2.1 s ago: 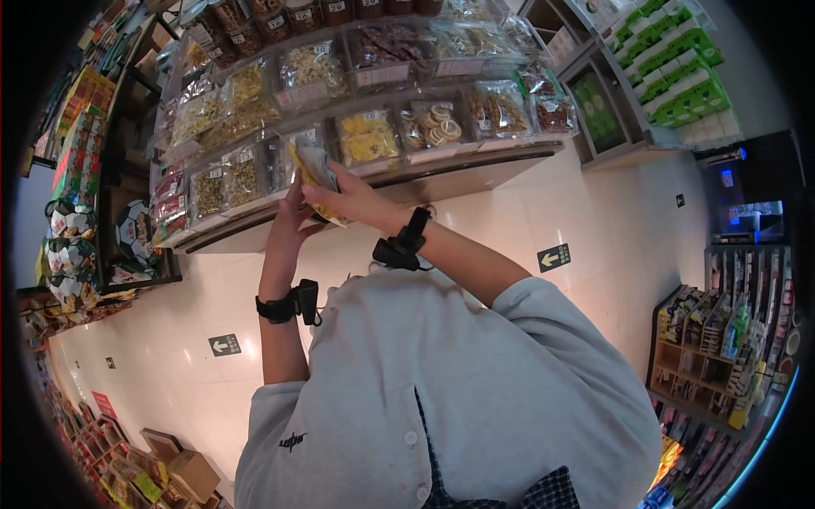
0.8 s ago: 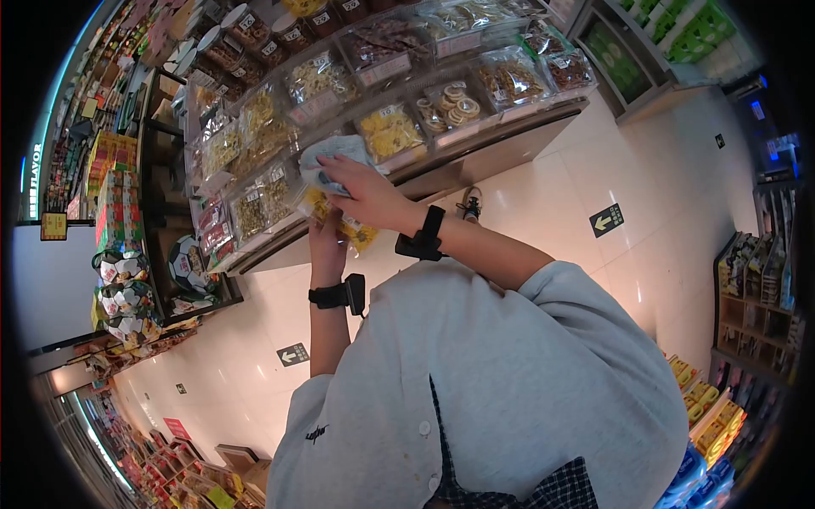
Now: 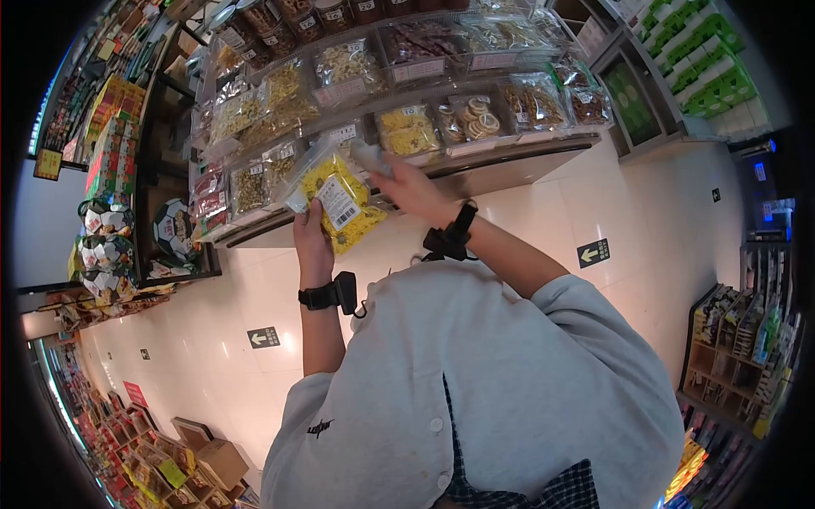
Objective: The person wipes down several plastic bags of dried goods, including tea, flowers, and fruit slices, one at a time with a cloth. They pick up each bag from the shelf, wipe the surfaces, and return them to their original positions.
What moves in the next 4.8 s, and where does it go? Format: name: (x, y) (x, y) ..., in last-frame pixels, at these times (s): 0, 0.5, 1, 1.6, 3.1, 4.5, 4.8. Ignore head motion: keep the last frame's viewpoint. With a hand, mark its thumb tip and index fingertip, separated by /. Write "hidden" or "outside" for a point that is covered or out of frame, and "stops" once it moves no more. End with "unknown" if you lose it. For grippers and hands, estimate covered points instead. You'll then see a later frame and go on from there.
gray-blue cleaning cloth: (371, 160) (402, 204) (406, 138) (438, 143) (500, 71) (446, 87) (391, 76)
bag of yellow dried flowers: (337, 197) (341, 195) (409, 178) (418, 114) (446, 85) hidden hidden
bag of dried pink rosebuds: (422, 43) (422, 43) (422, 43) (422, 43) (435, 40) (395, 108) (390, 146)
left hand: (315, 201)/(320, 194) (322, 191)/(328, 188) (388, 165)/(397, 164) (429, 141)/(425, 110) (449, 23)/(446, 19) (366, 76)/(379, 77) (367, 110)/(371, 105)
right hand: (368, 184)/(367, 161) (398, 206)/(391, 203) (415, 173)/(398, 142) (432, 124)/(417, 131) (508, 58)/(495, 63) (446, 83)/(435, 82) (390, 107)/(384, 80)

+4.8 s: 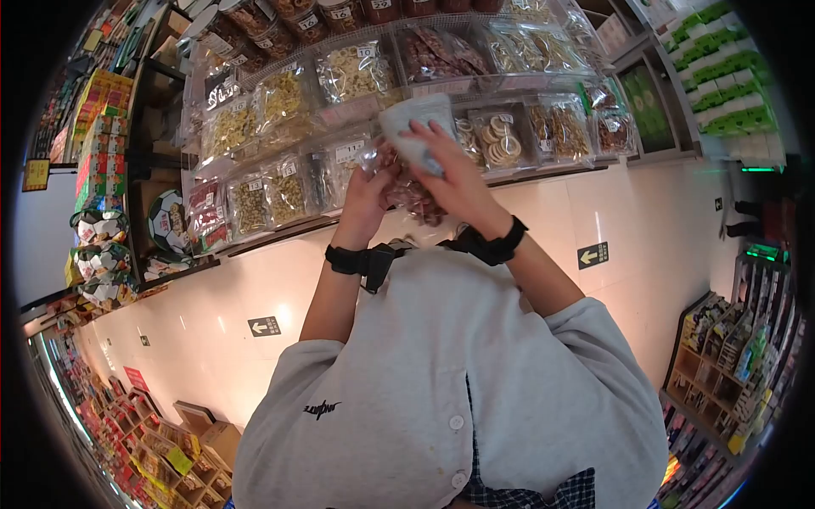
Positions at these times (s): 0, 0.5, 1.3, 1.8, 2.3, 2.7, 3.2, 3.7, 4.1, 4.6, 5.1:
gray-blue cleaning cloth: (419, 130) (371, 183) (512, 107) (538, 129) (498, 131) (500, 128) (508, 122) (508, 130) (496, 142) (535, 172) (517, 127)
bag of dried pink rosebuds: (407, 186) (426, 173) (459, 152) (448, 126) (428, 147) (405, 123) (406, 137) (415, 138) (443, 129) (456, 167) (451, 144)
left hand: (387, 162)/(390, 149) (380, 199)/(380, 174) (444, 126)/(473, 117) (438, 103)/(471, 87) (420, 129)/(449, 113) (409, 132)/(430, 110) (437, 139)/(457, 112) (455, 143)/(461, 128) (504, 151)/(459, 125) (462, 143)/(461, 130) (493, 146)/(474, 117)
right hand: (416, 170)/(410, 136) (395, 220)/(358, 195) (516, 145)/(514, 102) (550, 169)/(539, 130) (514, 186)/(491, 164) (518, 175)/(497, 159) (512, 178)/(502, 146) (499, 176)/(490, 128) (491, 166)/(473, 142) (531, 139)/(509, 141) (513, 177)/(501, 153)

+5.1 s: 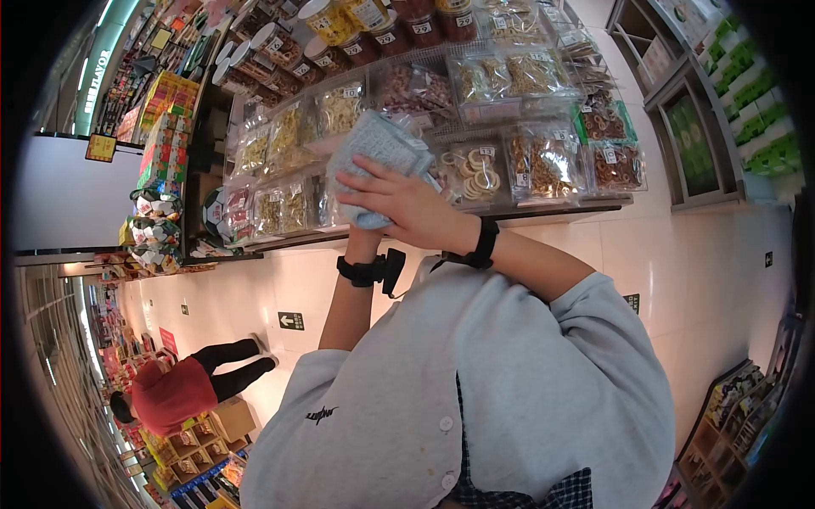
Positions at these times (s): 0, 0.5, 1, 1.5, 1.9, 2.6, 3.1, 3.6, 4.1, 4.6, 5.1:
gray-blue cleaning cloth: (377, 165) (372, 157) (377, 177) (376, 167) (388, 165) (378, 203) (385, 196) (368, 182) (428, 163) (422, 145) (477, 148)
bag of dried pink rosebuds: (388, 178) (386, 191) (383, 203) (386, 221) (367, 202) (345, 181) (359, 184) (332, 173) (416, 142) (410, 114) (418, 88)
left hand: (392, 181)/(374, 156) (380, 188)/(380, 175) (328, 182)/(363, 167) (322, 189)/(351, 172) (329, 189)/(360, 168) (316, 192)/(334, 176) (336, 191)/(365, 172) (308, 187)/(335, 171) (384, 153)/(377, 125) (383, 145)/(375, 98) (407, 97)/(394, 69)
right hand: (378, 211)/(348, 191) (384, 211)/(341, 182) (389, 225)/(350, 199) (398, 212)/(357, 188) (405, 205)/(368, 176) (406, 246)/(371, 235) (395, 241)/(356, 218) (374, 230)/(340, 208) (423, 143)/(416, 141) (428, 109)/(419, 119) (491, 128)/(481, 133)

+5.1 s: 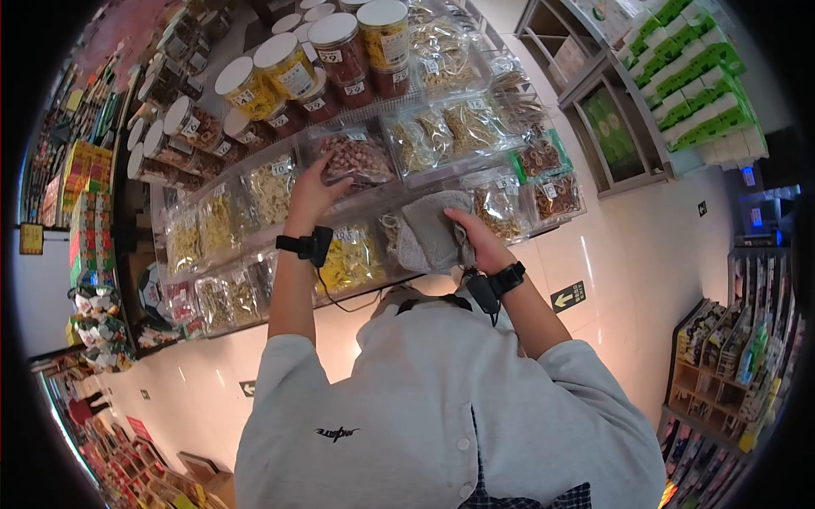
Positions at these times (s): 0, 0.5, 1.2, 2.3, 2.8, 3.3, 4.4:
gray-blue cleaning cloth: (436, 230) (490, 227) (495, 286) (410, 328) (413, 306) (417, 300) (400, 331)
bag of dried lemon slices: (397, 237) (397, 237) (423, 231) (401, 328) (412, 321) (420, 317) hidden
left hand: (351, 179)/(330, 145) (405, 193)/(384, 170) (433, 231)/(419, 237) (403, 337)/(385, 309) (414, 331)/(401, 303) (415, 329)/(403, 299) (364, 316)/(390, 301)
right hand: (449, 209)/(436, 212) (492, 211)/(481, 215) (497, 277)/(489, 274) (410, 360)/(378, 346) (416, 335)/(396, 311) (434, 321)/(408, 304) (416, 358)/(380, 350)

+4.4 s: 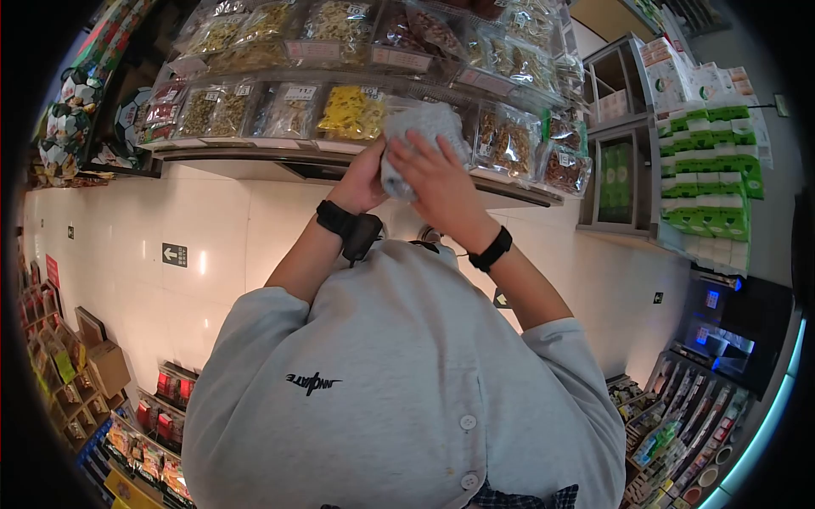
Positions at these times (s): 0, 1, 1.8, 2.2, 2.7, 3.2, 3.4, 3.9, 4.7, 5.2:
gray-blue cleaning cloth: (423, 144) (448, 149) (450, 123) (462, 135) (484, 174) (485, 186) (490, 189) (497, 173) (528, 98) (542, 98)
bag of dried lemon slices: hidden (402, 125) (410, 129) (415, 123) (457, 149) (455, 174) (459, 175) (439, 166) (494, 110) (485, 73)
left hand: (382, 129)/(411, 135) (398, 119)/(402, 104) (404, 124)/(406, 106) (420, 130)/(410, 107) (446, 150)/(425, 103) (449, 163)/(451, 169) (447, 158)/(448, 165) (435, 144)/(442, 149) (502, 124)/(499, 102) (464, 60)/(476, 65)
right hand: (416, 191)/(393, 151) (451, 181)/(448, 140) (439, 137)/(446, 111) (461, 132)/(453, 124) (482, 147)/(476, 134) (486, 157)/(472, 158) (496, 160)/(480, 161) (516, 161)/(498, 161) (514, 133)/(512, 92) (538, 131)/(537, 94)

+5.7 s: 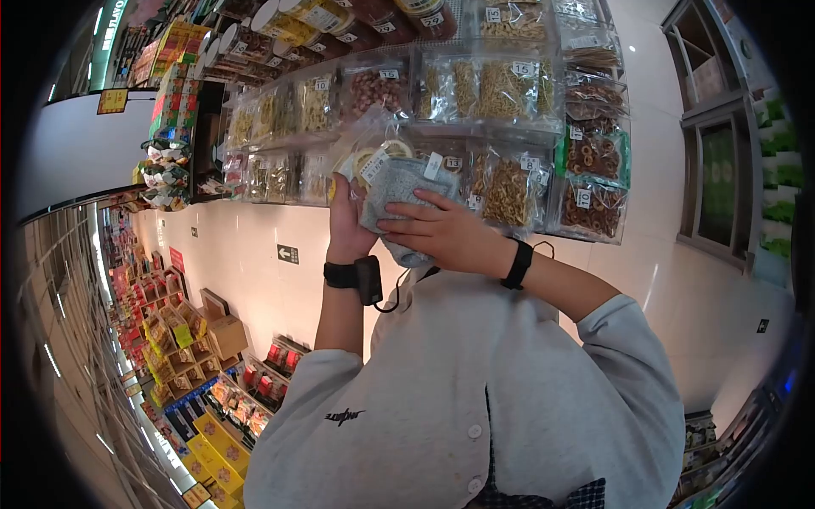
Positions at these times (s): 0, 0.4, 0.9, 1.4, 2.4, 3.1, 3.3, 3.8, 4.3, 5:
gray-blue cleaning cloth: (410, 206) (424, 196) (454, 198) (450, 196) (523, 140) (419, 241) (377, 271) (346, 301) (376, 319) (525, 324)
bag of dried lemon slices: (379, 165) (380, 170) (428, 191) (439, 182) (428, 170) (428, 170) (428, 170) (428, 170) (428, 170) hidden
bag of dried straw-colored herbal tea: (512, 89) (512, 89) (512, 89) (512, 89) (503, 83) (416, 196) (387, 249) (388, 308) (399, 298) (478, 257)
left hand: (334, 172)/(374, 160) (354, 175)/(386, 163) (410, 171)/(419, 174) (414, 184)/(409, 175) (491, 82)/(485, 86) (419, 238)/(405, 198) (381, 278)/(368, 241) (363, 328)/(358, 297) (360, 301)/(393, 296) (441, 284)/(475, 267)
right hand: (425, 247)/(390, 236) (439, 239)/(409, 230) (447, 199)/(451, 197) (448, 190)/(457, 191) (546, 123)/(532, 120) (409, 286)/(390, 257) (371, 298)/(349, 277) (357, 318)/(333, 297) (380, 336)/(356, 317) (517, 355)/(499, 349)

